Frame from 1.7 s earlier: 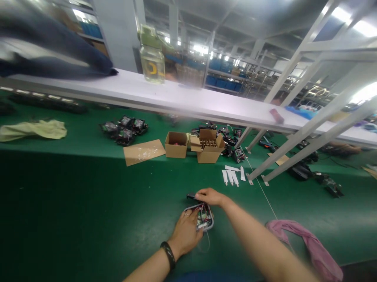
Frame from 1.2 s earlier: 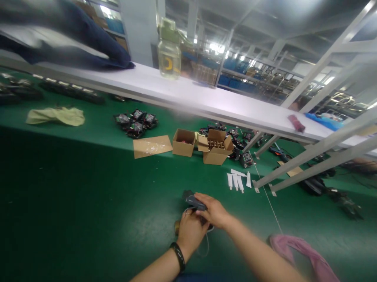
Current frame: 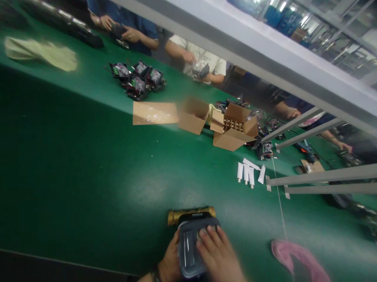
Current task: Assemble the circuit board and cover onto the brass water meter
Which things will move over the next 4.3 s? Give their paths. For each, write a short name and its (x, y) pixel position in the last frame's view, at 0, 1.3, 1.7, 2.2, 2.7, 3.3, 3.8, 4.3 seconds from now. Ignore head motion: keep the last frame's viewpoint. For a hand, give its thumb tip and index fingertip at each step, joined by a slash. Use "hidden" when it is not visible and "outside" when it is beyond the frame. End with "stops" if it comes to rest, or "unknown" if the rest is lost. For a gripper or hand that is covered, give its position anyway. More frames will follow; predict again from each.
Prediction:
dark gray meter cover with window: (197, 245) (195, 246) (195, 211) (195, 211) (195, 211) (194, 216) (193, 217) (196, 214)
brass water meter with black housing: hidden (192, 219) (198, 227) (201, 229) (200, 229) (196, 236) (194, 235) (196, 222)
right hand: (207, 255)/(197, 245) (206, 257)/(194, 241) (205, 224)/(195, 204) (205, 223)/(194, 205) (202, 224)/(194, 204) (203, 242)/(195, 209) (202, 242)/(195, 211) (196, 242)/(193, 213)

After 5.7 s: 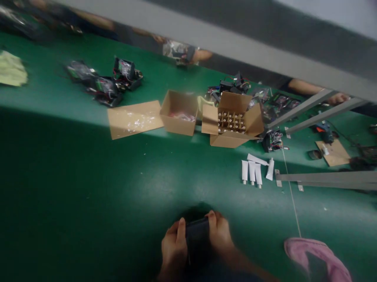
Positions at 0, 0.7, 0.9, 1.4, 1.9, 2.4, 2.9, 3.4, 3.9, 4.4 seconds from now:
dark gray meter cover with window: (198, 237) (203, 259) (205, 262) (208, 271) (210, 269) (211, 275) outside outside (204, 278) (204, 279)
brass water meter with black housing: (199, 248) (202, 278) (202, 279) (211, 281) (215, 273) (214, 278) (213, 262) (217, 271) (211, 275) (207, 277)
left hand: (184, 220)/(189, 230) (189, 235)/(192, 240) (190, 241)/(192, 244) (194, 249)/(195, 249) (193, 252)/(195, 250) (193, 260)/(194, 255) (196, 269)/(196, 260) (198, 268)/(196, 260) (191, 256)/(193, 265) (187, 274)/(195, 277)
right hand: (213, 211)/(206, 219) (224, 255)/(218, 238) (203, 273)/(223, 242) (231, 266)/(221, 251) outside outside outside outside outside outside/(208, 273)

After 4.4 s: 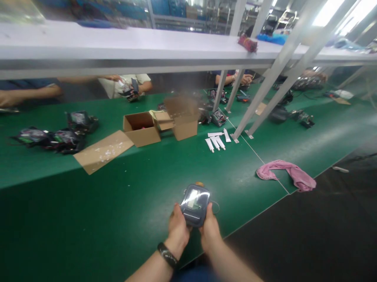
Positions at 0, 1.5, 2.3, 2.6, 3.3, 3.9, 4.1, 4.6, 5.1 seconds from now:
dark gray meter cover with window: (195, 204) hidden (174, 214) (177, 212) (175, 213) (173, 208) (173, 205) (171, 203) (171, 203)
brass water meter with black housing: (197, 202) hidden (191, 215) (192, 218) (189, 222) (184, 222) (181, 221) stops
left hand: (182, 207)/(190, 208) (203, 204)/(208, 204) (170, 210)/(163, 202) (189, 226)/(175, 210) (184, 226)/(173, 209) (178, 224)/(173, 203) (176, 222)/(173, 201) stops
right hand: (213, 202)/(199, 203) (205, 206)/(204, 208) (210, 220)/(206, 218) (189, 214)/(189, 216) (193, 208)/(192, 210) (190, 203)/(190, 205) (190, 204)/(189, 205) (186, 208)/(189, 208) (186, 208)/(189, 204)

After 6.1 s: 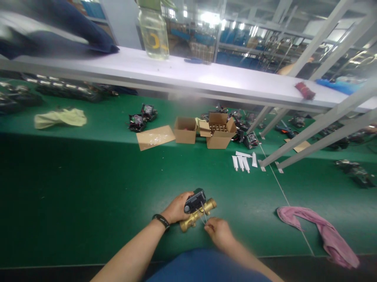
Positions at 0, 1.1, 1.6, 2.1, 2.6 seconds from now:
right hand: (208, 227)/(208, 231) (232, 242)/(235, 254) (233, 238)/(235, 251) stops

